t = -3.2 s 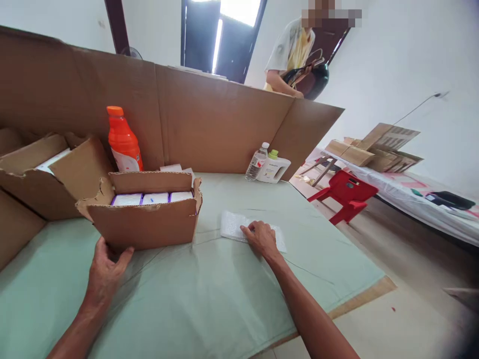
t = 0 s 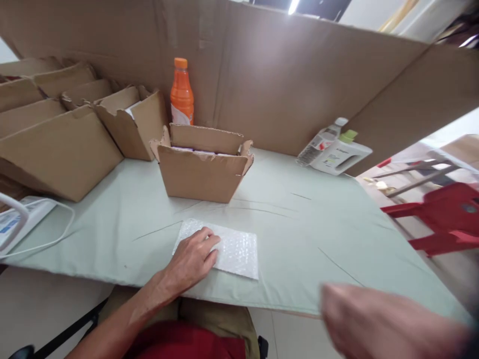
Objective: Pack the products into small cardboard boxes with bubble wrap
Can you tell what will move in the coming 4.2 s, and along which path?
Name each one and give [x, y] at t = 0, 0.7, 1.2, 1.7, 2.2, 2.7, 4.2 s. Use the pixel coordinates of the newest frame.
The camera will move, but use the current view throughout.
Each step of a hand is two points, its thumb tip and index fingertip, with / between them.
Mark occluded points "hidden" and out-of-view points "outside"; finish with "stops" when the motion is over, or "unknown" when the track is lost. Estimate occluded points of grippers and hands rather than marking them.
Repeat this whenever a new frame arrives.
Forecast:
open cardboard box of purple-edged white packs: [202, 168] [202, 168] [202, 168] [202, 168] [202, 168] [202, 168] [97, 158]
long bubble wrap strip: [221, 249] [214, 249] [224, 250] [217, 122] [208, 155] [86, 145] [86, 145]
left hand: [210, 248]/[219, 246] [179, 235]/[177, 234] [185, 240]/[187, 221] [163, 127]/[149, 83] [182, 140]/[183, 141] [138, 130]/[149, 133] [115, 202]/[78, 189]

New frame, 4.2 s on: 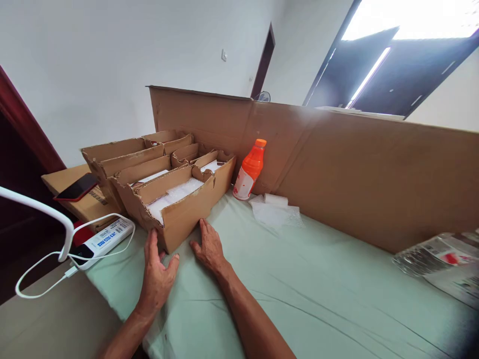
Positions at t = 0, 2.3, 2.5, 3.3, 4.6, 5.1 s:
long bubble wrap strip: [176, 196] [176, 196] [176, 196] [194, 166] [225, 184] [225, 184]
left hand: [175, 251]/[155, 228] [236, 250]/[237, 246] unknown

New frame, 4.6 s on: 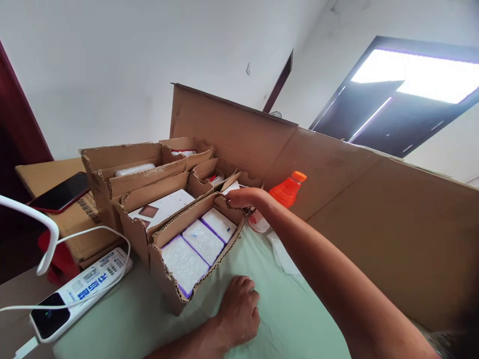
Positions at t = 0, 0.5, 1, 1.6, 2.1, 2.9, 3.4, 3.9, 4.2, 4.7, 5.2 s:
small bubble wrap piece: hidden [230, 191] [303, 247] hidden hidden hidden hidden hidden hidden hidden hidden
curled bubble wrap piece: hidden hidden hidden [194, 191] [244, 216] [318, 252] hidden hidden hidden hidden hidden
flat bubble wrap sheet: hidden hidden hidden hidden hidden hidden [218, 181] [216, 182] [253, 164] [291, 247] [285, 239]
left hand: [256, 313]/[258, 311] [254, 312]/[259, 309] [254, 315]/[259, 314] [254, 313]/[258, 308] [250, 310]/[261, 307] [254, 314]/[264, 313] [257, 316]/[259, 308] [257, 312]/[262, 305] [252, 311]/[262, 309] [253, 311]/[263, 308] outside/[317, 342]

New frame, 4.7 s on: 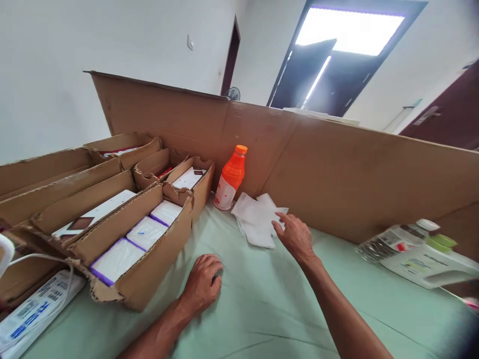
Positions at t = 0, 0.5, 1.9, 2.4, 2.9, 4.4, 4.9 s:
folded bubble wrap piece: [120, 152] [120, 152] hidden [214, 170] [268, 202] [247, 199] [247, 199]
rolled bubble wrap piece: [66, 180] [66, 180] hidden hidden hidden [186, 222] [269, 204]
left hand: [218, 276]/[228, 271] [211, 304]/[223, 285] unknown
right hand: [275, 221]/[275, 213] [246, 214]/[242, 212] [202, 238]/[196, 234] [211, 232]/[212, 213] [277, 197]/[278, 194] [233, 268]/[226, 232] [266, 208]/[264, 201]

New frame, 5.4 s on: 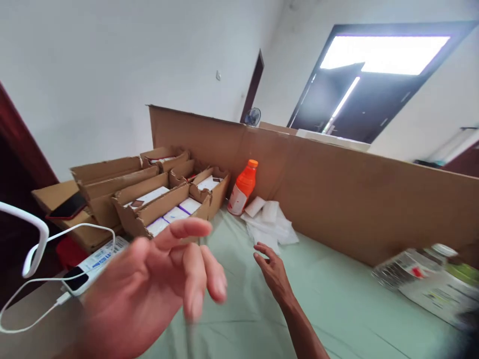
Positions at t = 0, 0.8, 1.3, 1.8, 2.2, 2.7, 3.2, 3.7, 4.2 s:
open cardboard box of purple-edged white packs: [174, 212] [172, 253] [200, 266] [302, 286] [283, 257] [278, 257] [277, 255] [288, 267] [288, 267]
long bubble wrap strip: [263, 237] [263, 237] [263, 237] hidden hidden hidden [335, 320] [333, 335] outside
left hand: [154, 242]/[188, 241] [148, 287]/[138, 264] [159, 273]/[153, 256] [244, 298]/[236, 267] [233, 269]/[231, 258] [222, 272]/[224, 260] [228, 270]/[227, 260] [223, 280]/[213, 255] unknown
right hand: [256, 252]/[252, 247] [210, 272]/[200, 267] [220, 324]/[233, 275] [313, 339]/[312, 327] [306, 309]/[299, 306] [275, 220]/[271, 221] [365, 357]/[355, 351] outside/[342, 343] outside

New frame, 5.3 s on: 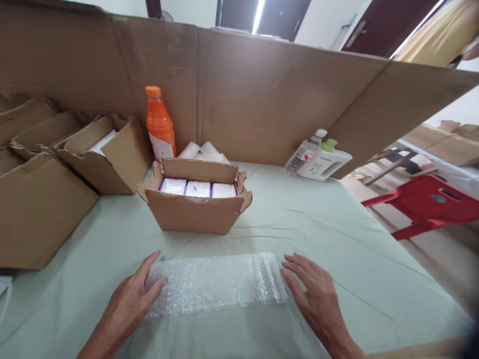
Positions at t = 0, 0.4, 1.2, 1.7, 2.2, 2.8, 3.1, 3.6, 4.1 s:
open cardboard box of purple-edged white packs: [196, 199] [199, 197] [210, 200] stops
long bubble wrap strip: [217, 282] [212, 283] [212, 283] [199, 283] [188, 283] [198, 283] [195, 282] [197, 288] [194, 265]
left hand: [161, 273]/[155, 252] [162, 223]/[152, 207] [179, 297]/[185, 276] [191, 289]/[187, 260] [168, 275]/[171, 251] [159, 277]/[163, 252] [158, 285]/[160, 267] [171, 295]/[176, 285] [164, 281]/[173, 265]
right hand: [280, 270]/[275, 264] [237, 234]/[238, 216] [270, 272]/[270, 272] [219, 282]/[222, 249] [206, 280]/[204, 261] [221, 272]/[225, 252] [231, 289]/[229, 258] [227, 290]/[221, 285] [231, 266]/[222, 255]

